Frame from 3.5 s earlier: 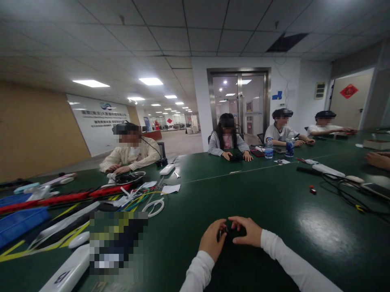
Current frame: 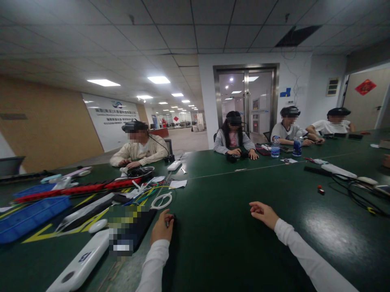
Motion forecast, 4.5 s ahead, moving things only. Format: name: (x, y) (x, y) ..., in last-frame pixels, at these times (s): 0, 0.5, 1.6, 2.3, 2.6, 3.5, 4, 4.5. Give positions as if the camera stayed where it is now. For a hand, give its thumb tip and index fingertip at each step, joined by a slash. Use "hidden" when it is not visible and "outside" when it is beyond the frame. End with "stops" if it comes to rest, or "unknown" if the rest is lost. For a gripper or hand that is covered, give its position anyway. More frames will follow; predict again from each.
small black holder: (171, 219) (200, 219) (233, 224) (236, 223) (224, 220) (167, 219) (169, 219) (169, 222)
small black and silver insert: hidden hidden (212, 208) (229, 220) hidden hidden hidden hidden
left hand: (172, 220)/(170, 210) (201, 219)/(201, 208) (212, 212)/(207, 203) (228, 224)/(228, 214) (221, 222)/(223, 212) (168, 218)/(165, 211) stops
right hand: (253, 214)/(250, 205) (246, 222)/(242, 210) (234, 235)/(231, 218) (234, 235)/(231, 218) (235, 231)/(232, 216) (253, 245)/(242, 233) unknown

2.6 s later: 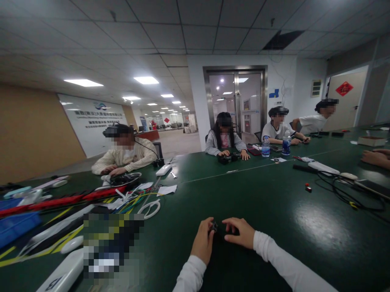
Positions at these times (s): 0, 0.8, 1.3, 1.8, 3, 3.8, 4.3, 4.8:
small black holder: (215, 228) (154, 231) (156, 231) (156, 235) stops
left hand: (212, 231)/(214, 219) (155, 231)/(151, 223) (156, 229)/(151, 222) (154, 230)/(149, 223) (153, 237)/(149, 229) (152, 237)/(151, 232) (155, 236)/(155, 232) (156, 236)/(155, 231)
right hand: (227, 239)/(223, 224) (240, 262)/(227, 250) unknown

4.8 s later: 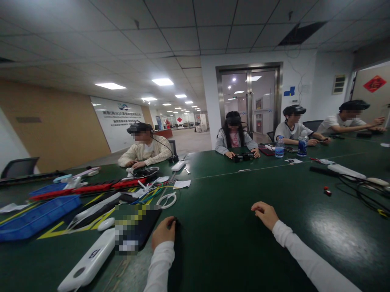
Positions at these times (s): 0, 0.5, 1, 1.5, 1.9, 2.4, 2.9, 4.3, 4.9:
small black holder: (174, 222) (174, 223) (175, 223) (177, 223) (203, 222) (238, 228) (238, 229) (183, 220) (174, 222)
left hand: (174, 221)/(173, 218) (174, 221)/(173, 217) (175, 221)/(174, 217) (176, 220)/(174, 218) (206, 221)/(207, 214) (233, 230)/(237, 222) (232, 226)/(232, 216) (181, 217)/(180, 205) (169, 219)/(164, 210)
right hand: (257, 211)/(253, 211) (257, 211)/(253, 211) (257, 211)/(253, 211) (257, 210)/(253, 211) (251, 216)/(247, 213) (239, 246)/(232, 215) (239, 245)/(233, 215) (256, 209)/(253, 200) (255, 211)/(252, 203)

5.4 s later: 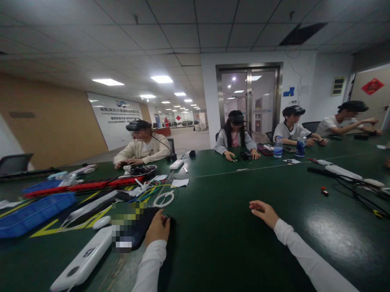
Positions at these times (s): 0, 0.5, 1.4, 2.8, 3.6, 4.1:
left hand: (168, 219)/(164, 209) (168, 219)/(167, 211) (172, 218)/(170, 216) stops

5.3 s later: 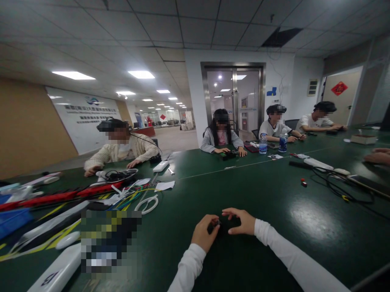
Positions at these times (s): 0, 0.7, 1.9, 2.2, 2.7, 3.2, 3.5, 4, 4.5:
small black holder: (215, 226) (225, 224) (209, 221) (170, 222) (152, 234) stops
left hand: (217, 226)/(220, 220) (218, 226)/(219, 217) (208, 226)/(210, 214) (170, 223)/(169, 213) (145, 229)/(139, 222) (150, 228)/(144, 221) (150, 229)/(146, 221) (149, 229)/(147, 221) (151, 229)/(151, 226)
right hand: (230, 234)/(223, 211) (224, 240)/(218, 213) (227, 231)/(222, 209) (231, 223)/(228, 207) stops

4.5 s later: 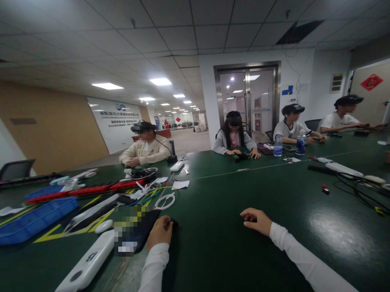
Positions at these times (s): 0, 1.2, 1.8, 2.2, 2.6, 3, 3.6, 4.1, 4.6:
small black holder: (172, 225) (239, 227) (238, 228) (235, 225) (216, 219) (167, 225) (164, 228) (164, 226) (194, 223)
small black and silver insert: hidden (230, 226) (213, 212) (225, 219) hidden hidden hidden hidden hidden
left hand: (171, 222)/(171, 219) (231, 229)/(235, 221) (215, 215)/(211, 208) (224, 222)/(224, 213) (213, 222)/(217, 211) (166, 224)/(165, 215) (159, 226)/(157, 218) (163, 226)/(160, 218) (195, 223)/(194, 214)
right hand: (246, 224)/(242, 216) (239, 241)/(232, 219) (239, 238)/(234, 219) (239, 234)/(234, 218) (240, 226)/(236, 217) (241, 227)/(237, 220) (241, 228)/(238, 221) (241, 229)/(237, 222) (240, 231)/(236, 220)

